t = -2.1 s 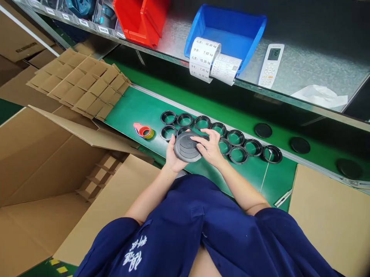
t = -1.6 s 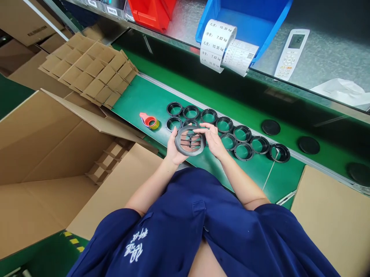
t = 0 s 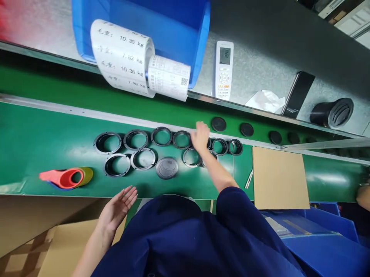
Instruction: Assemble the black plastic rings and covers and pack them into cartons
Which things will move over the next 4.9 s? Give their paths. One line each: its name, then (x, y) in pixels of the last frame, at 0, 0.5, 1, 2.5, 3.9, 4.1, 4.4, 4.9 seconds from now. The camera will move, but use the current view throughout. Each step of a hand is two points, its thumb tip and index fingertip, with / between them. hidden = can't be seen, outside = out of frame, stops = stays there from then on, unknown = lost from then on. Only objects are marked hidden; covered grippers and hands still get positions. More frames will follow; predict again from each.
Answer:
black round vent cover: (219, 124) (197, 122) (136, 178) (156, 195) (189, 169) stops
black round vent cover: (247, 129) (247, 129) (247, 129) (247, 129) (238, 126) (237, 127) (216, 120) (142, 184)
left hand: (126, 194)/(132, 186) (143, 178)/(147, 172) (106, 187)/(126, 177) (146, 192)/(160, 184) (136, 194)/(139, 186) (136, 190)/(137, 182) (151, 175)/(154, 169) (118, 186)/(141, 174)
right hand: (191, 135)/(196, 128) (199, 126)/(203, 132) (142, 196)/(150, 195) (150, 228)/(149, 188) (243, 125)/(243, 127) (242, 122)/(241, 125) (219, 122)/(220, 128) (159, 181)/(158, 178)

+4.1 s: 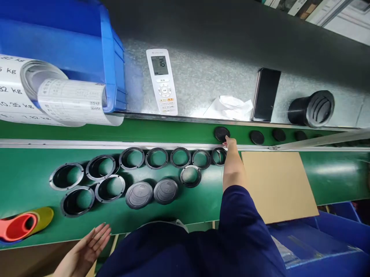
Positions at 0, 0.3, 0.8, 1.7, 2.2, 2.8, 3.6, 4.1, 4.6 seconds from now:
black round vent cover: (222, 134) (196, 130) (83, 240) (111, 253) (191, 175) (190, 185) (193, 187) stops
black round vent cover: (257, 137) (257, 137) (257, 137) (257, 137) (257, 137) (257, 137) (200, 165) (114, 207) outside
left hand: (98, 232)/(104, 219) (114, 211)/(121, 202) (38, 251)/(78, 225) (97, 239)/(124, 220) (105, 243)/(122, 227) (101, 241)/(114, 228) unknown
right hand: (224, 129)/(224, 132) (197, 133)/(199, 140) (102, 232)/(111, 221) outside/(101, 246) (182, 182)/(193, 163) (182, 182)/(188, 168) unknown

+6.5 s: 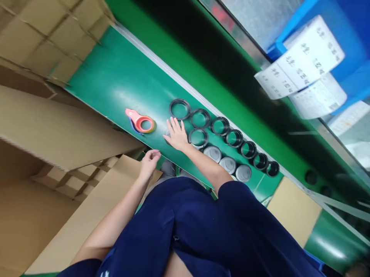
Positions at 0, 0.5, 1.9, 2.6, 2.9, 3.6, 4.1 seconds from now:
black round vent cover: (212, 155) (211, 157) (66, 165) (65, 162) stops
black round vent cover: (228, 165) (228, 165) (228, 165) (228, 165) (228, 165) (224, 176) (52, 179)
black round vent cover: (243, 173) (243, 173) (243, 173) (243, 173) (243, 173) (239, 178) (64, 186)
black round vent cover: (175, 135) (177, 145) (48, 181) (51, 178) stops
black plastic ring: hidden (210, 159) (71, 165) hidden hidden hidden hidden
black plastic ring: hidden hidden hidden hidden hidden (224, 179) (50, 183)
black plastic ring: hidden hidden hidden hidden hidden (235, 179) (67, 187)
black plastic ring: (180, 138) (180, 143) (61, 177) hidden hidden hidden hidden
left hand: (161, 155)/(160, 152) (185, 154)/(185, 131) (67, 174)/(53, 171) unknown
right hand: (167, 137)/(170, 123) (207, 164)/(216, 146) (75, 171)/(66, 160) (76, 202)/(77, 195) (143, 194)/(140, 186) (233, 182)/(239, 165) (83, 193)/(58, 170)

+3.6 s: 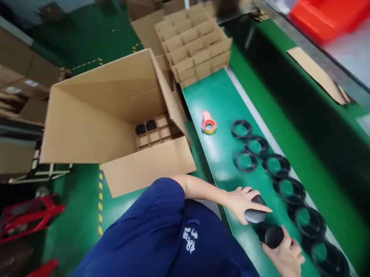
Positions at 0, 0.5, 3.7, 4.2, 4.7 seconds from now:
black round vent cover: (256, 211) (148, 128) hidden hidden hidden
black round vent cover: (274, 237) (154, 132) hidden hidden hidden
black plastic ring: (254, 213) (143, 127) hidden hidden hidden
black plastic ring: (268, 235) (150, 132) hidden hidden hidden
left hand: (247, 221)/(268, 207) (152, 132)/(145, 120) unknown
right hand: (262, 236)/(281, 221) (153, 141)/(154, 121) outside unknown

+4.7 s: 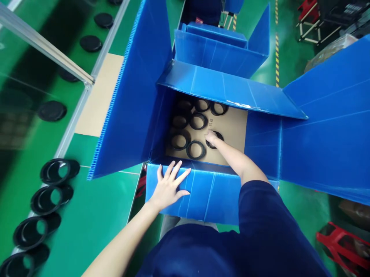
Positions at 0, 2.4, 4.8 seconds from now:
bunch of black plastic rings: (199, 138) hidden outside
bunch of black plastic rings: (197, 108) hidden (194, 116)
left hand: (189, 192)/(189, 170) outside (177, 195)/(185, 187)

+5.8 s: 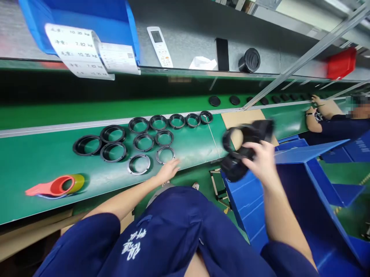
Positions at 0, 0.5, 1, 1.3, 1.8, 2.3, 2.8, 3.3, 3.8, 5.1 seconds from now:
black round vent cover: (214, 101) (214, 101) (214, 101) (211, 101) (180, 101) (135, 142) (139, 164) (148, 160) (162, 158) (205, 145)
bunch of black plastic rings: (219, 152) (189, 143) (192, 140) stops
left hand: (181, 167)/(182, 163) (139, 186)/(141, 184) (153, 160)/(151, 160) unknown

